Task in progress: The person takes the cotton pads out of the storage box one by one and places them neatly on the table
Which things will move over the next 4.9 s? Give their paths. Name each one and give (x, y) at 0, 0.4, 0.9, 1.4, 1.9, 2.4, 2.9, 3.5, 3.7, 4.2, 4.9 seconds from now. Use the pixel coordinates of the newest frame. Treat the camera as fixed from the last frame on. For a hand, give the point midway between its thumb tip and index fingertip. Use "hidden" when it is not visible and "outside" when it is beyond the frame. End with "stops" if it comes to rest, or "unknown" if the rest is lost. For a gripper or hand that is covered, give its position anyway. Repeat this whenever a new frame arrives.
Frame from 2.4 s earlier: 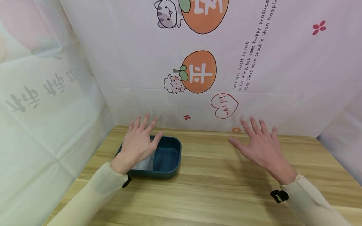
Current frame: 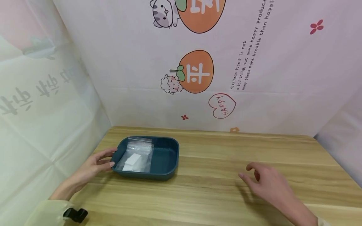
dark teal storage box: (145, 158) (150, 158) (158, 159) (166, 159) (169, 159) (172, 160) stops
clear bag with cotton pad: (137, 155) (137, 155) (137, 155) (137, 155) (137, 155) (137, 155) (137, 155) (160, 157) stops
left hand: (119, 155) (123, 155) (131, 156) (141, 156) (144, 156) (146, 157) stops
right hand: (245, 171) (246, 173) (244, 173) (240, 173) (223, 166) (198, 150) (174, 152) (176, 162) (173, 160) (170, 152) (166, 150)

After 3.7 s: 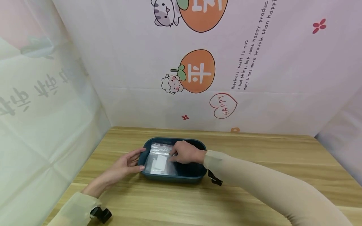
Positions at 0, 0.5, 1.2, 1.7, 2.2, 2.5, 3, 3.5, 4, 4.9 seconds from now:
clear bag with cotton pad: (162, 159) (162, 159) (162, 157) (167, 154) (185, 148) (199, 143) (221, 150) (223, 156) stops
right hand: (174, 161) (170, 152) (167, 151) (171, 148) (189, 136) (205, 133) (228, 141) (231, 152) (231, 156) (231, 157)

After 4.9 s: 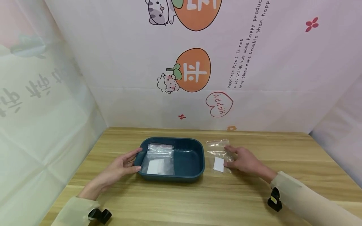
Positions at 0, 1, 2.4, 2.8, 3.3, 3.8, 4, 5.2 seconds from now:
right hand: (227, 156) (228, 157) (184, 145) (174, 151) (170, 159) (170, 159) (168, 155) (162, 149)

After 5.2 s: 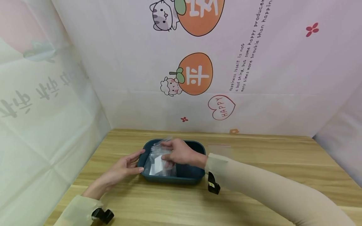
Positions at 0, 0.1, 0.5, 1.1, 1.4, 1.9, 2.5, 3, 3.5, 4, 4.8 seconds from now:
clear bag with cotton pad: (161, 158) (162, 157) (173, 150) (200, 148) (212, 150) (232, 152) (242, 158) (244, 160) (244, 160) (243, 161) (239, 156)
right hand: (164, 150) (166, 149) (176, 141) (204, 140) (217, 141) (237, 143) (248, 151) (249, 153) (249, 155) (249, 157) (240, 154)

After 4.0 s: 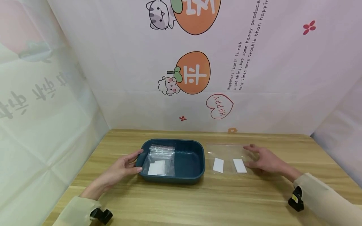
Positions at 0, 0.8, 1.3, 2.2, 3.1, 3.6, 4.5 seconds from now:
clear bag with cotton pad: (161, 161) (161, 161) (161, 161) (159, 160) (158, 161) (157, 161) (174, 151)
right hand: (247, 156) (238, 153) (197, 145) (168, 161) (168, 154) (161, 157) (177, 144)

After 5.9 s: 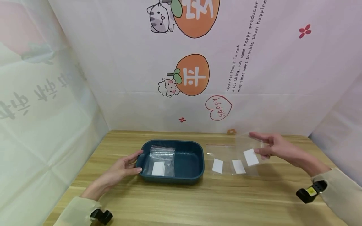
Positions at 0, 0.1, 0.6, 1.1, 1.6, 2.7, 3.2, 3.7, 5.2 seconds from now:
clear bag with cotton pad: (252, 151) (254, 152) (261, 157) stops
right hand: (254, 141) (257, 143) (264, 149) (265, 152) (266, 156) (269, 158) (269, 158) (239, 145) (175, 165)

